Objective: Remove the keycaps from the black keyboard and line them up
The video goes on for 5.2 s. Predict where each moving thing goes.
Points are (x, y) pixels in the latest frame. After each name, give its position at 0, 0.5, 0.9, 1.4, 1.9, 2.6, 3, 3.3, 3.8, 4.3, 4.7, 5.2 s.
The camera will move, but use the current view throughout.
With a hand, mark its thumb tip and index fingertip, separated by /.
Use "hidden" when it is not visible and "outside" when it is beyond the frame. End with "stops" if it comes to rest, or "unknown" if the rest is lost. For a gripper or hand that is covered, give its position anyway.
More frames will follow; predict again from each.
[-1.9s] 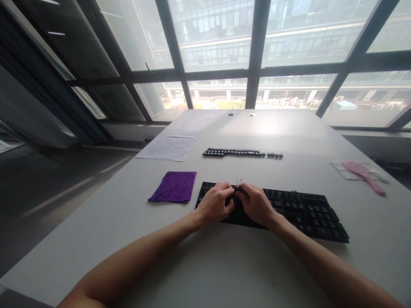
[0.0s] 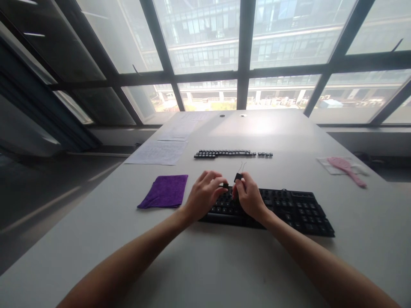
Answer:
black wire keycap puller: (239, 177) (235, 178) (234, 178) (234, 178) (234, 178) (242, 172) (237, 181) (233, 187) (233, 191) (237, 186) (240, 181) (245, 177)
black keycap: (226, 185) (217, 160) (217, 158) (214, 156) (216, 156) (216, 157) (216, 157) (216, 157) (216, 157) (216, 157) (216, 157) hidden
black keycap: hidden hidden hidden hidden hidden hidden hidden hidden hidden hidden (236, 189) (221, 159)
left hand: (224, 188)/(226, 183) (217, 161)/(219, 160) (217, 161)/(219, 156) (217, 158)/(217, 158) (218, 158)/(218, 157) (228, 183)/(236, 182) (226, 191)/(233, 191) (225, 192)/(232, 194) (235, 201)/(233, 203) (235, 198)/(236, 196) (236, 199)/(243, 194) (222, 160)/(223, 159)
right hand: (237, 181)/(237, 185) (234, 183)/(234, 185) (233, 183)/(234, 186) (233, 183)/(233, 187) (233, 184)/(233, 187) (240, 175)/(242, 181) (237, 186)/(238, 191) (234, 190)/(236, 197) (234, 194)/(233, 199) (238, 189)/(237, 195) (240, 185)/(240, 188) (242, 180)/(242, 183)

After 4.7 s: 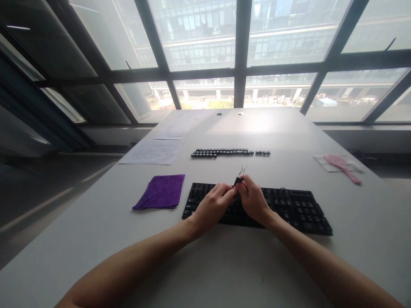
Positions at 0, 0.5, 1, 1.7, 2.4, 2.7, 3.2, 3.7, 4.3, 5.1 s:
black wire keycap puller: (238, 181) (243, 176) (240, 176) (241, 177) (239, 182) (235, 185) (235, 188) (236, 190) (236, 191) (244, 179)
black keycap: (234, 189) (219, 158) stops
left hand: (234, 199)/(241, 194) (220, 159)/(220, 158) (218, 158)/(220, 155) (218, 157)/(219, 147) (233, 191)/(235, 198) (232, 193)/(233, 198) (237, 202)/(238, 200) (238, 200)/(238, 201) (238, 198)/(237, 198) (237, 200)/(241, 196)
right hand: (238, 184)/(238, 187) (240, 179)/(240, 183) (238, 181)/(238, 185) (239, 181)/(239, 186) (239, 185)/(241, 192) (237, 189)/(240, 196) (238, 192)/(239, 199) (239, 192)/(240, 200) (240, 192)/(238, 197) (243, 183)/(242, 185)

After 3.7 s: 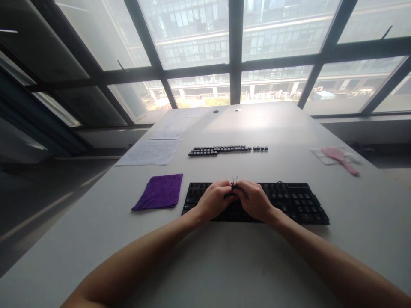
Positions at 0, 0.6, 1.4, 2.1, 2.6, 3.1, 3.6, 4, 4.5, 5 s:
black wire keycap puller: (234, 187) (234, 188) (242, 176) (243, 172) (243, 172) (244, 171) (248, 173) (242, 178) (238, 184) (243, 184)
black keycap: hidden hidden (238, 189) (217, 154) stops
left hand: (236, 196)/(237, 197) (236, 195)/(236, 194) (236, 196)/(240, 192) (222, 157)/(221, 156) (221, 154)/(221, 152) (219, 153)/(220, 149) (232, 182)/(237, 185) (231, 190)/(237, 192) (233, 193)/(237, 195) (237, 196)/(240, 192)
right hand: (237, 189)/(238, 197) (238, 188)/(236, 193) (241, 180)/(240, 181) (241, 177)/(241, 178) (241, 176)/(240, 179) (242, 174)/(241, 177) (246, 175)/(245, 179) (242, 181)/(243, 186) (241, 187)/(242, 193) (243, 187)/(243, 191)

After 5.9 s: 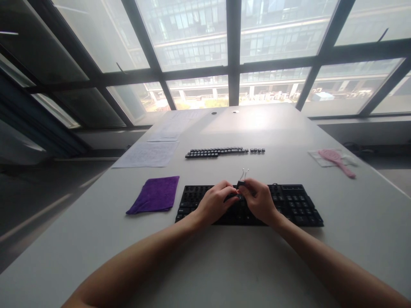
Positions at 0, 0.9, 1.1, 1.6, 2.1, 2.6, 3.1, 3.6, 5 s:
black wire keycap puller: (241, 183) (243, 179) (243, 178) (242, 178) (242, 177) (249, 174) (241, 181) (240, 184) (247, 187)
black keycap: hidden (237, 194) (227, 175) (218, 156) stops
left hand: (237, 198)/(238, 195) (236, 198)/(238, 194) (229, 178)/(229, 175) (220, 157)/(221, 156) (219, 156)/(221, 153) (227, 164)/(230, 163) (234, 191)/(238, 196) (233, 193)/(237, 198) (241, 202)/(241, 197)
right hand: (241, 187)/(240, 192) (243, 183)/(242, 186) (242, 181)/(241, 185) (242, 182)/(240, 185) (241, 182)/(240, 185) (247, 177)/(245, 181) (242, 185)/(243, 191) (242, 188)/(241, 192) (239, 190)/(242, 196)

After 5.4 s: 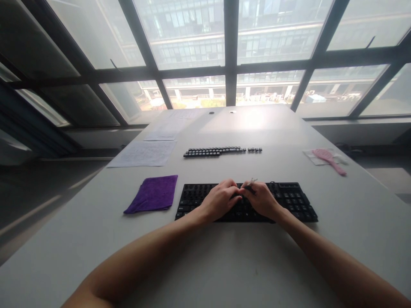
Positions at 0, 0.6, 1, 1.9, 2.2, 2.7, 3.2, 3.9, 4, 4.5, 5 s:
black wire keycap puller: (249, 187) (251, 179) (251, 177) (250, 177) (250, 177) (251, 177) (256, 173) (245, 184) (245, 188) (252, 183) (258, 180)
black keycap: hidden hidden (241, 193) (222, 155) stops
left hand: (240, 198)/(241, 195) (240, 197)/(243, 190) (239, 196)/(243, 193) (225, 158)/(225, 156) (223, 156)/(224, 155) (222, 154)/(222, 152) (239, 188)/(244, 189) (239, 193)/(241, 197) (240, 194)/(241, 198) (249, 199)/(247, 197) (249, 195)/(250, 193)
right hand: (240, 188)/(243, 194) (243, 182)/(244, 189) (244, 177)/(245, 184) (242, 178)/(243, 186) (243, 178)/(244, 187) (244, 177)/(245, 185) (249, 176)/(252, 180) (243, 188)/(247, 194) (243, 191)/(245, 196) (248, 189)/(249, 193) (252, 184)/(252, 188)

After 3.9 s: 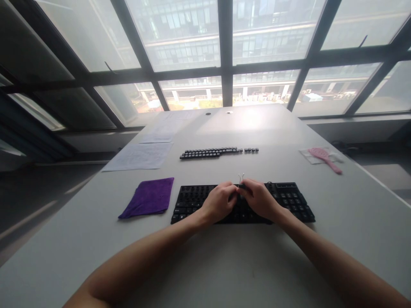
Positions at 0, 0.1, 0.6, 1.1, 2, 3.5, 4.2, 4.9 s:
black wire keycap puller: (241, 186) (241, 189) (248, 184) (254, 181) (253, 176) stops
black keycap: hidden hidden hidden (244, 193) (227, 167) (219, 165) (222, 166) (221, 156)
left hand: (235, 194)/(238, 198) (236, 195)/(237, 200) (246, 200)/(244, 199) (245, 197)/(246, 194) (229, 168)/(228, 167) (224, 167)/(224, 167) (223, 167)/(227, 169) (222, 155)/(222, 157)
right hand: (239, 189)/(243, 195) (239, 192)/(241, 197) (244, 190)/(245, 194) (248, 185)/(248, 189) (248, 178)/(250, 185) stops

